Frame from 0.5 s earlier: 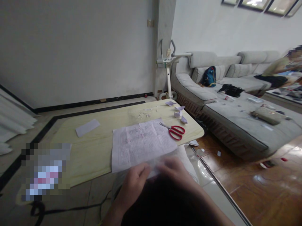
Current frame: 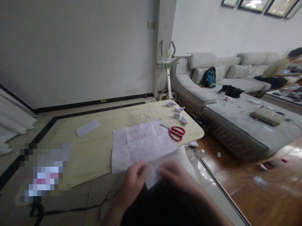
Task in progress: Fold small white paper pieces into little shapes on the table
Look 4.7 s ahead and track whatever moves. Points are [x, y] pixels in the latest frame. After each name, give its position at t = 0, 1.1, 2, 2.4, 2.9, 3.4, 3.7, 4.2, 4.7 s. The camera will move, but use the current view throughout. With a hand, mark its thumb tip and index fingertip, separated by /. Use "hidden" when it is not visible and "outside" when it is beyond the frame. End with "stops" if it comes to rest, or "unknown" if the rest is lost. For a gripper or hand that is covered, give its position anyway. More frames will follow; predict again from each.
small folded white paper: [153, 176] [159, 164] [157, 166] [157, 165] [158, 166] [159, 168] [162, 170] stops
left hand: [150, 166]/[149, 174] [156, 170]/[158, 162] [156, 167]/[158, 171] [157, 167]/[160, 171] [158, 168]/[160, 174] [161, 170]/[164, 177] [162, 172]/[163, 184] [160, 171]/[161, 185] [162, 173]/[161, 190]
right hand: [157, 170]/[162, 181] [159, 166]/[159, 169] [159, 166]/[157, 166] [160, 165]/[158, 166] [159, 164]/[159, 167] [159, 163]/[161, 168] [161, 158]/[160, 166] [159, 160]/[161, 167] [161, 157]/[160, 165]

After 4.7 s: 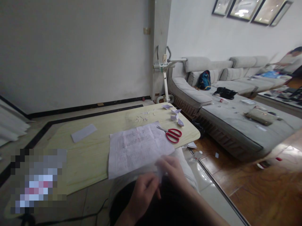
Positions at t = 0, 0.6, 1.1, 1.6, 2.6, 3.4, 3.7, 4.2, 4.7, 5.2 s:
small folded white paper: [159, 171] [157, 168] [155, 169] [151, 169] [152, 168] [152, 169] [151, 172] [152, 171] [154, 174] [154, 177]
left hand: [159, 176]/[158, 193] [155, 172]/[158, 189] [156, 175]/[156, 162] [150, 171]/[153, 179] [151, 171]/[152, 162] [149, 170]/[153, 165] [146, 167]/[151, 165] [151, 167]/[151, 170] [153, 172]/[152, 175] [154, 173]/[153, 179]
right hand: [158, 160]/[157, 168] [159, 158]/[159, 170] [157, 161]/[156, 170] [156, 164]/[158, 169] [153, 167]/[157, 168] [154, 167]/[156, 171] [155, 169]/[156, 173] [157, 171]/[155, 173] stops

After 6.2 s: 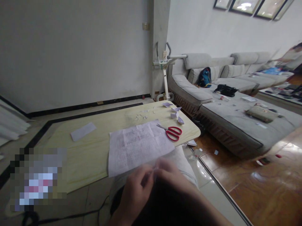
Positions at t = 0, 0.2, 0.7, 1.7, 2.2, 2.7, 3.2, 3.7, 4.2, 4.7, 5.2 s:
small folded white paper: [154, 171] [154, 170] [155, 168] [155, 167] [157, 167] [153, 167] [150, 165] [152, 169] [153, 171] [152, 171] [150, 166]
left hand: [153, 174]/[157, 173] [153, 173]/[156, 172] [154, 174]/[157, 171] [153, 173]/[156, 170] [154, 176]/[159, 165] [150, 172]/[152, 163] [149, 165]/[150, 166] [149, 165]/[150, 170] [150, 170]/[151, 177] [148, 169]/[151, 174] [148, 165]/[149, 165]
right hand: [154, 171]/[156, 171] [156, 171]/[156, 172] [158, 170]/[158, 172] [158, 170]/[156, 172] [157, 168]/[157, 171] [158, 165]/[160, 171] [158, 162]/[158, 168] [156, 168]/[156, 164] [156, 171]/[155, 173] [154, 173]/[152, 174] [155, 175]/[148, 170]

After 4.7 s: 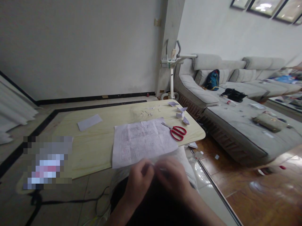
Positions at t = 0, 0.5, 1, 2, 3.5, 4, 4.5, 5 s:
left hand: [151, 165]/[154, 170] [152, 161]/[153, 161] [149, 157]/[148, 157] [153, 160]/[154, 160] [156, 168]/[156, 179] [157, 169]/[156, 172] [152, 162]/[155, 165] [156, 165]/[158, 173]
right hand: [158, 169]/[156, 170] [158, 171]/[152, 166] [162, 162]/[160, 163] [161, 164]/[162, 158] [158, 164]/[160, 170] [160, 161]/[163, 171] [159, 165]/[159, 168] [159, 163]/[159, 167]

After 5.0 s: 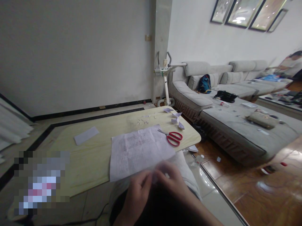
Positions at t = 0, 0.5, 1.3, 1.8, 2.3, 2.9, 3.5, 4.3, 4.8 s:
small folded white paper: [154, 176] [150, 174] [153, 173] [156, 175] [154, 176] [154, 176] [151, 171] [153, 173] [152, 174]
left hand: [153, 173]/[157, 182] [149, 169]/[151, 174] [156, 176]/[157, 176] [153, 176]/[154, 177] [149, 173]/[150, 176] [150, 175]/[150, 178] [151, 172]/[153, 172] [154, 175]/[155, 174] [151, 172]/[153, 177]
right hand: [156, 171]/[157, 175] [154, 181]/[151, 170] [157, 173]/[156, 177] [159, 173]/[159, 173] [159, 173]/[159, 171] [159, 173]/[161, 175] [157, 175]/[155, 170] [158, 174]/[156, 173] [158, 172]/[155, 176]

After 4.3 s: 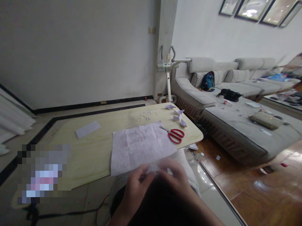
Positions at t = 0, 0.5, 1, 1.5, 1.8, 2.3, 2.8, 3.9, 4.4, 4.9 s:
left hand: [155, 171]/[156, 170] [152, 168]/[154, 172] [152, 169]/[154, 174] [155, 167]/[154, 163] [156, 170]/[157, 171] [154, 169]/[156, 174] [153, 168]/[154, 179] [154, 170]/[156, 167] [151, 170]/[154, 170] [150, 168]/[149, 165]
right hand: [158, 170]/[157, 169] [159, 168]/[156, 172] [158, 170]/[157, 172] [160, 163]/[164, 169] [157, 165]/[157, 169] [158, 165]/[158, 171] [159, 165]/[161, 173] [159, 165]/[157, 168] [158, 168]/[158, 169] [159, 168]/[159, 168]

